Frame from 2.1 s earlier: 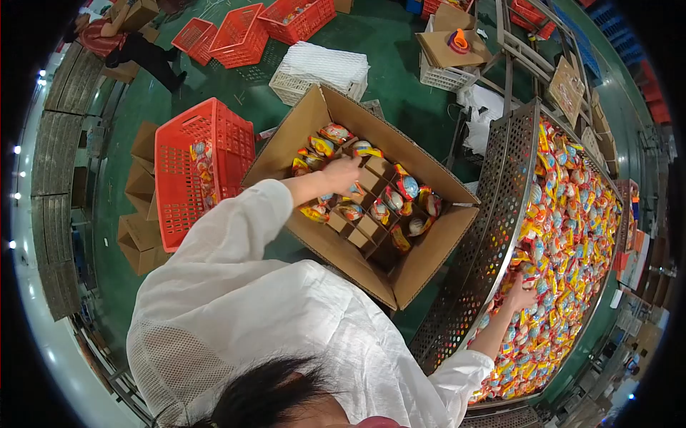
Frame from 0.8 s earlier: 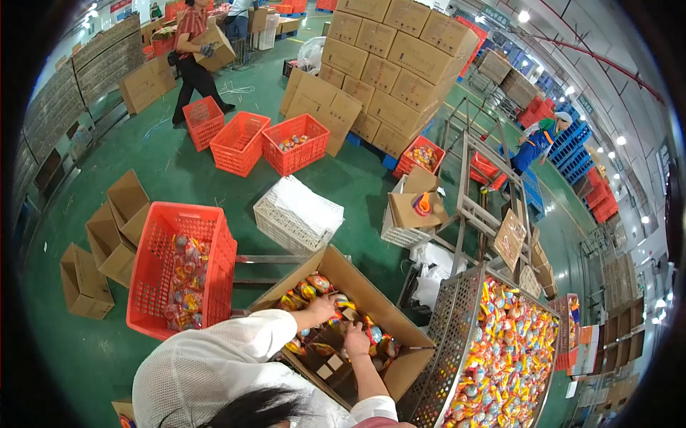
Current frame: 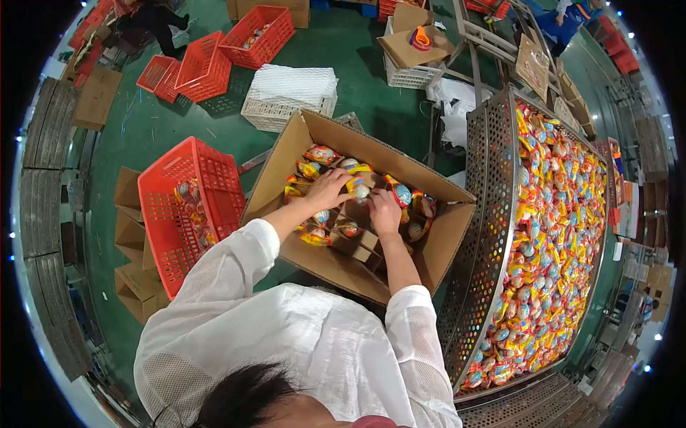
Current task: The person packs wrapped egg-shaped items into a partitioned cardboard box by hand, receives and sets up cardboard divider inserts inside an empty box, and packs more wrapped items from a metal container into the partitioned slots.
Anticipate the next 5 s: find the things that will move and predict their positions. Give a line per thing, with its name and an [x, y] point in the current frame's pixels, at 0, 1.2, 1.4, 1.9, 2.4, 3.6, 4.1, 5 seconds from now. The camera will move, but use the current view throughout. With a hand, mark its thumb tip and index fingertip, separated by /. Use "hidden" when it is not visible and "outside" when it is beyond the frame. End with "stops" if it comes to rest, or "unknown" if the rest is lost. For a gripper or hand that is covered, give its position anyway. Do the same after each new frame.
wrapped toy egg: hidden hidden hidden hidden [528, 223] [377, 171] hidden hidden
left hand: [349, 199]/[351, 176] [354, 176]/[355, 161] [362, 177]/[367, 165] [394, 206]/[398, 183] [392, 204]/[393, 181] [366, 176]/[371, 163] [401, 208]/[409, 192] [412, 200]/[406, 186]
right hand: [368, 200]/[371, 196] [400, 197]/[409, 182] [402, 198]/[409, 183] [410, 206]/[419, 194] [524, 228]/[541, 219] [375, 191]/[378, 174] [506, 267]/[509, 265] [530, 233]/[545, 224]

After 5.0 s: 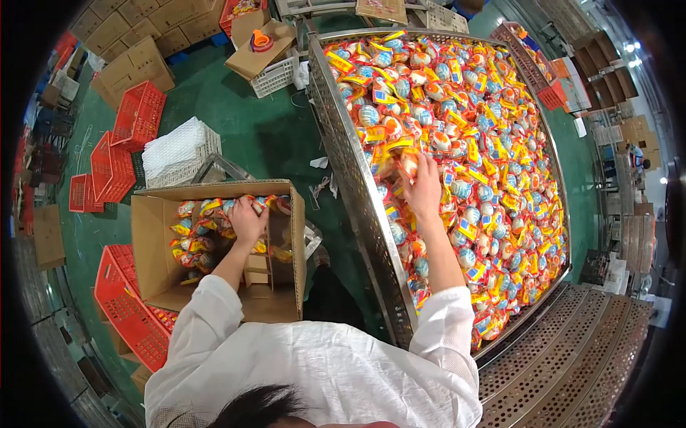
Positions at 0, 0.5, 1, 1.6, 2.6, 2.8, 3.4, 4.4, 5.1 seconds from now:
wrapped toy egg: [408, 164] [328, 261] [280, 266] [258, 237] [230, 229] [228, 227] [228, 227] hidden hidden
wrapped toy egg: hidden hidden hidden hidden hidden hidden hidden [426, 256] [439, 264]
left hand: [264, 209]/[249, 201] [297, 261]/[303, 238] [243, 263]/[235, 257] [211, 251]/[212, 238] [224, 249]/[229, 236] [266, 269]/[271, 258] [286, 256]/[277, 237] [266, 210]/[252, 204] [267, 225]/[265, 217]
right hand: [408, 174]/[421, 153] [311, 273]/[323, 268] [251, 298]/[256, 259] [221, 269]/[232, 231] [333, 256]/[336, 246] [358, 261]/[362, 252] [415, 254]/[417, 249] [418, 276]/[425, 250] [425, 267]/[454, 252]

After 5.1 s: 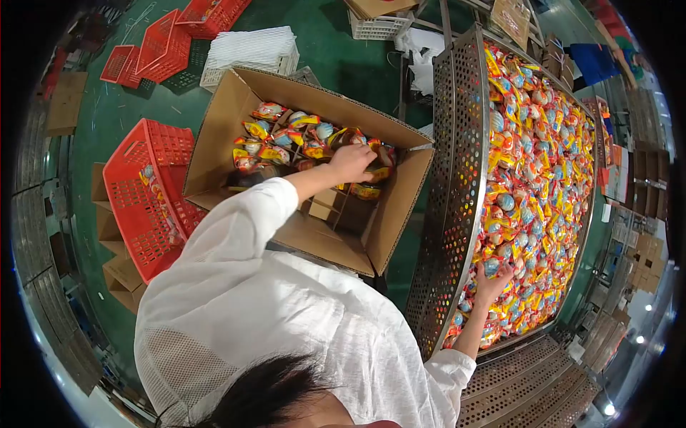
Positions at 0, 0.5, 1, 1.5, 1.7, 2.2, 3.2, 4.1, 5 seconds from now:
wrapped toy egg: [493, 266] [489, 267] [480, 263] [331, 201] [319, 207] hidden hidden hidden hidden
stack of cardboard dividers: hidden hidden hidden hidden hidden hidden [608, 349] [542, 337] [492, 339]
left hand: [371, 167]/[373, 158] [363, 183]/[362, 178] [377, 163]/[375, 161] [289, 180]/[284, 171] [291, 199]/[283, 187] [284, 192]/[285, 185] [343, 209]/[346, 191] [576, 317]/[561, 331] [506, 346]/[498, 349]
right hand: [482, 265]/[508, 263] [479, 264]/[504, 263] [467, 264]/[495, 258] [327, 216]/[337, 188] [327, 208]/[320, 194] [322, 203]/[324, 194] [457, 282]/[468, 272] [560, 341]/[545, 331] [499, 368]/[499, 356]

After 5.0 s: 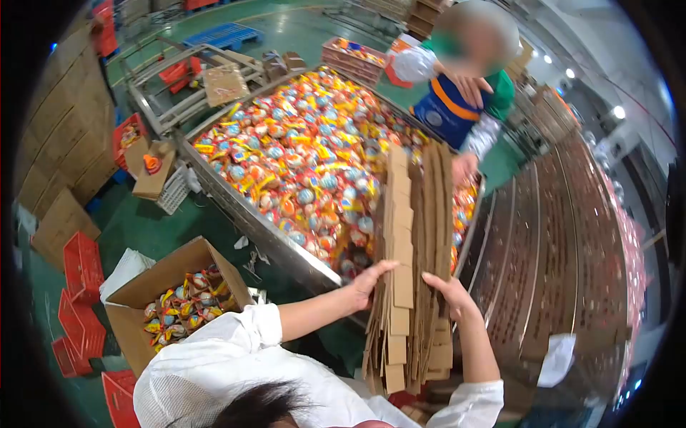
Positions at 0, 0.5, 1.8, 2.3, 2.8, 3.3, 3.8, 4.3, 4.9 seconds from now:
stack of cardboard dividers: [412, 267] [404, 304] [427, 415] [425, 411] [425, 411] hidden hidden hidden hidden
left hand: [395, 262]/[407, 269] [368, 351]/[388, 339] outside/[468, 422] [421, 417]/[425, 412] [183, 327]/[179, 323] [227, 335]/[219, 324] [193, 312]/[190, 313] [206, 325]/[204, 324] [363, 290]/[357, 265]
right hand: [423, 277]/[425, 269] [442, 394]/[466, 355] outside outside [410, 401]/[415, 401] [382, 295]/[387, 270] [364, 291]/[367, 261] [377, 302]/[377, 267] [382, 290]/[389, 282]

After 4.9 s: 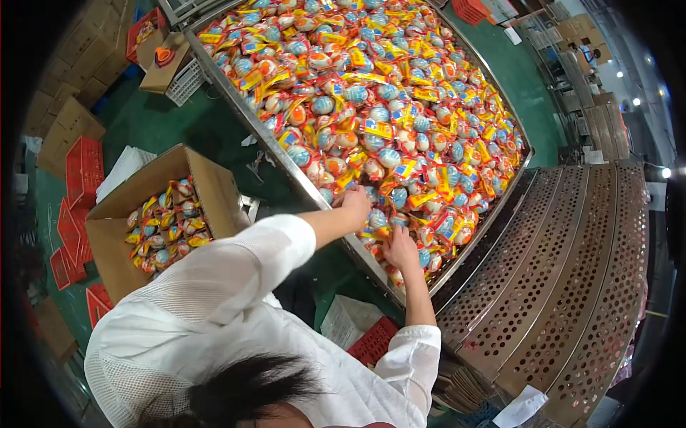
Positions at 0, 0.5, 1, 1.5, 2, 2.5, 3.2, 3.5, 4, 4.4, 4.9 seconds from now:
wrapped toy egg: hidden hidden [359, 189] [346, 181] [219, 330] [152, 302] [133, 349] [119, 282] [179, 251] hidden hidden
wrapped toy egg: hidden hidden [407, 184] [417, 181] [254, 325] [143, 261] [124, 340] hidden hidden hidden hidden
wrapped toy egg: hidden hidden hidden hidden hidden hidden hidden hidden [409, 196] [164, 249] [198, 253]
wrapped toy egg: hidden hidden hidden hidden hidden hidden hidden hidden [407, 212] [192, 282] [191, 242]
left hand: [362, 235]/[365, 203] [363, 210]/[357, 187] [362, 176]/[357, 179] [345, 177]/[352, 162] [224, 345]/[269, 315] [144, 282]/[153, 270] [121, 349]/[124, 342] [120, 287]/[119, 276] [185, 271]/[184, 269] [160, 262]/[164, 243] [193, 263]/[194, 259]
right hand: [385, 241]/[395, 233] [409, 185]/[399, 160] [414, 187]/[406, 171] [433, 197]/[428, 192] [287, 319]/[283, 309] [210, 230]/[212, 204] [387, 196]/[393, 165] [388, 192]/[394, 167] [403, 198]/[423, 177] [168, 268]/[171, 245] [178, 214]/[189, 230]

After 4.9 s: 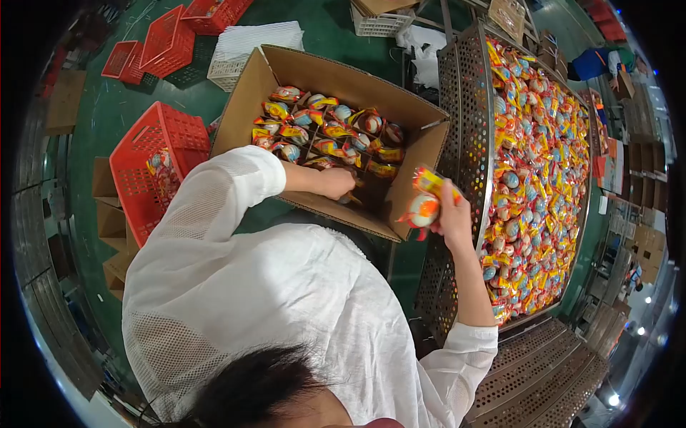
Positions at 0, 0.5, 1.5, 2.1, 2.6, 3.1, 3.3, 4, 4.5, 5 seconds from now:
wrapped toy egg: [424, 207] [371, 168] hidden hidden hidden hidden hidden hidden hidden hidden
wrapped toy egg: hidden hidden [512, 211] [496, 217] hidden hidden hidden [377, 208] stops
left hand: [338, 193]/[340, 190] [331, 196]/[330, 186] [381, 189]/[394, 179] [377, 190]/[392, 179] [378, 184]/[390, 178] [366, 183]/[383, 177] [364, 189]/[384, 180] [366, 189]/[381, 165] [362, 186]/[374, 165] [355, 166]/[367, 142]
right hand: [444, 181]/[426, 195] [371, 182]/[372, 184] [515, 202]/[515, 213] [503, 229]/[509, 233] [357, 203]/[360, 193] [354, 201]/[358, 189] [359, 210]/[364, 197] [382, 219]/[382, 227] stops

